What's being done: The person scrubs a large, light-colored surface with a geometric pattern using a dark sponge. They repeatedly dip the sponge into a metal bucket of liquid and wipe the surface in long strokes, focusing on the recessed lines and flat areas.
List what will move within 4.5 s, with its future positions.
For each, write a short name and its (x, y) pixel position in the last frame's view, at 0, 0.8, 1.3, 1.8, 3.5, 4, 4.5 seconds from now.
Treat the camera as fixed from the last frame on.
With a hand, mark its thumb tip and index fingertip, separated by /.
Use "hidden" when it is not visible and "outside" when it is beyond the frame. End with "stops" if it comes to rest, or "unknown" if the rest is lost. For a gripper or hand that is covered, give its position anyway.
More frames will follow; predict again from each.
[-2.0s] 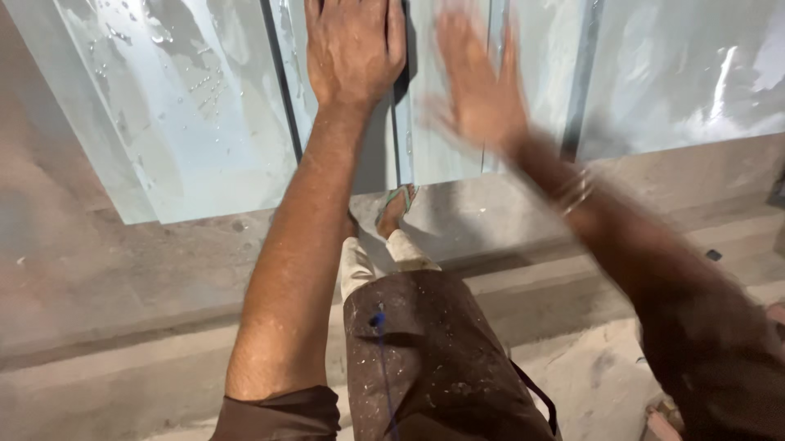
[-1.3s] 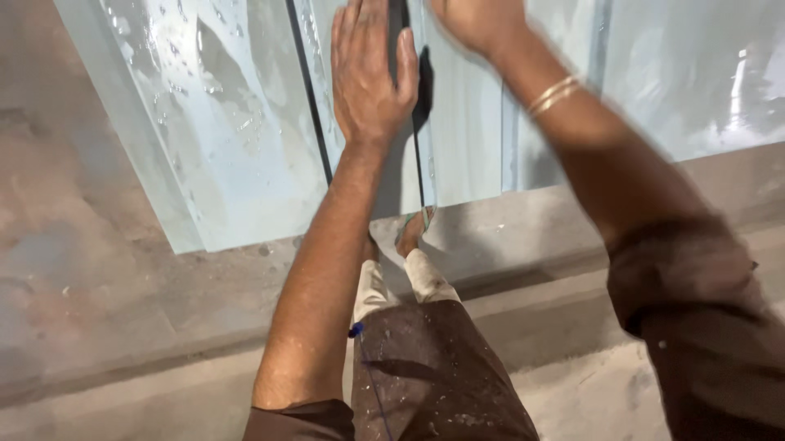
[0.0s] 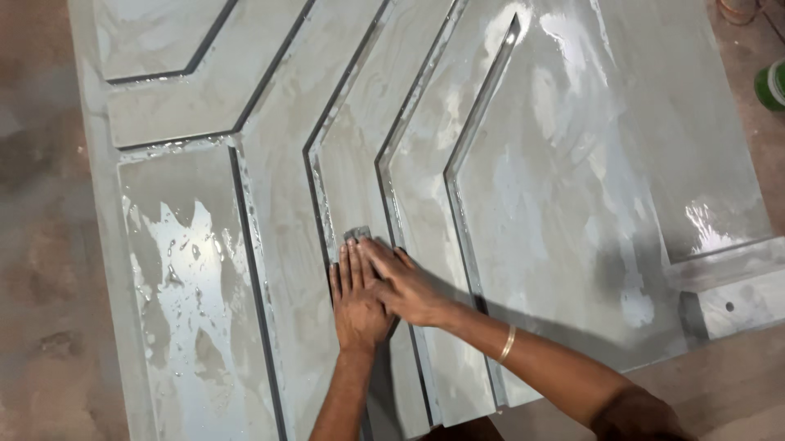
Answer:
left hand: (387, 281)/(361, 246) (394, 230)/(374, 169) (398, 172)/(384, 113) (430, 81)/(411, 70) (409, 228)/(381, 190) (408, 237)/(382, 210) (411, 282)/(388, 245)
right hand: (371, 285)/(368, 241) (405, 158)/(411, 127) stops

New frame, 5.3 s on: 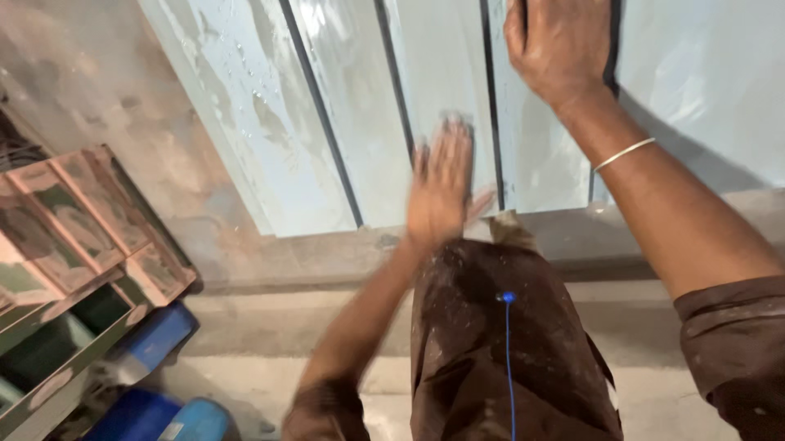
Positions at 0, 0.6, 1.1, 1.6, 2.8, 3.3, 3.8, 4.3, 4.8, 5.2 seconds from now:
small dark sponge: (456, 121) (460, 206) (497, 155) (499, 147) hidden (398, 221) (127, 196) outside outside hidden
left hand: (491, 191)/(458, 133) (469, 259)/(481, 221) (493, 224)/(491, 154) (489, 222)/(502, 150) (468, 181)/(484, 91) (392, 231)/(408, 219) (133, 193)/(147, 193) outside outside unknown
right hand: (516, 20)/(531, 6) (522, 8)/(531, 15) (519, 6)/outside outside outside (400, 205)/(416, 176) (137, 213)/(140, 178) outside outside unknown

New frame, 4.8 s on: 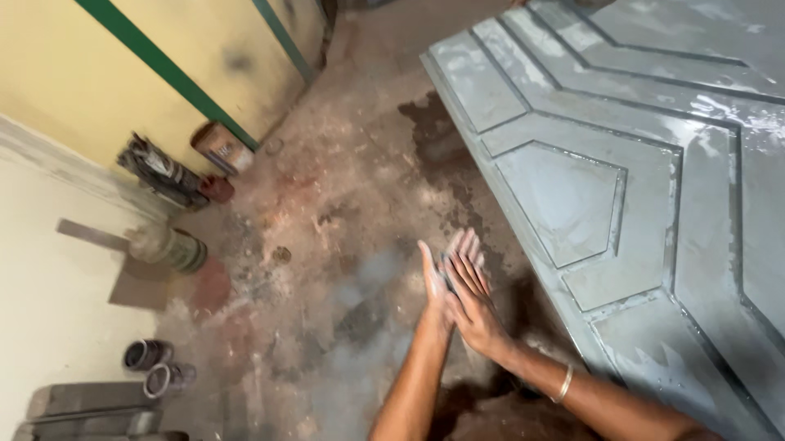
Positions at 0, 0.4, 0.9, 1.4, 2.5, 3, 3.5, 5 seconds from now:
small dark sponge: (478, 248) (448, 136) (484, 89) (517, 29) hidden hidden (555, 65) hidden
metal bucket: hidden hidden outside outside (569, 25) (545, 67) (558, 67) (570, 60)
left hand: (419, 246)/(464, 230) (390, 131)/(437, 123) (477, 79)/(479, 83) (515, 24)/(511, 36) (539, 25)/(535, 39) (521, 57)/(524, 47) (537, 49)/(539, 55) outside
right hand: (450, 294)/(450, 260) (458, 122)/(449, 119) (499, 76)/(488, 82) (523, 16)/(525, 16) (557, 9)/(562, 11) (550, 101)/(555, 107) (571, 59)/(569, 53) outside

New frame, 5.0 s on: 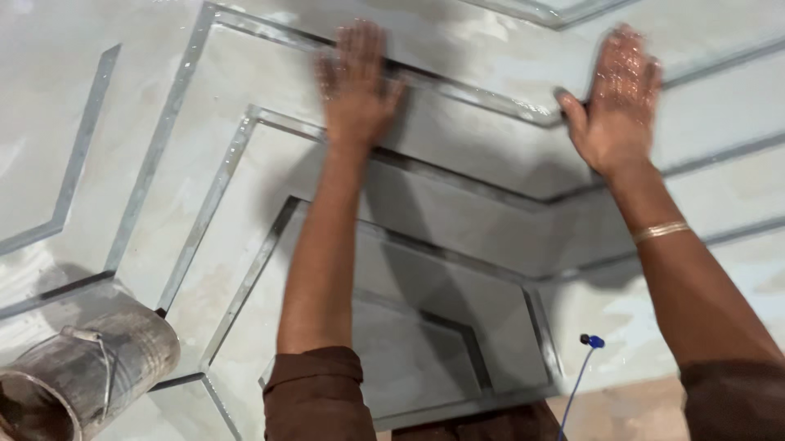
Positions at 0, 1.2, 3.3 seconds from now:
left hand: (407, 79)/(378, 26) (255, 17)/outside (290, 18)/(268, 5)
right hand: (542, 101)/(601, 43) (355, 60)/outside (472, 83)/(507, 7)

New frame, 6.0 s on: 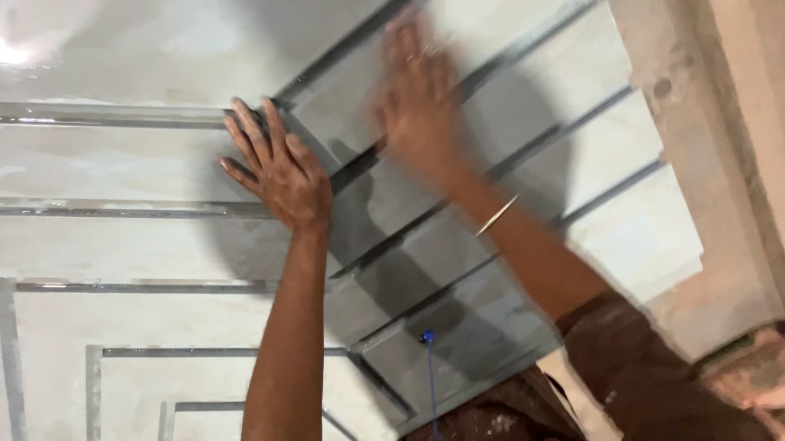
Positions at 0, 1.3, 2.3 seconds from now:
left hand: (286, 132)/(264, 97) (236, 181)/(196, 157) (354, 157)/(297, 152)

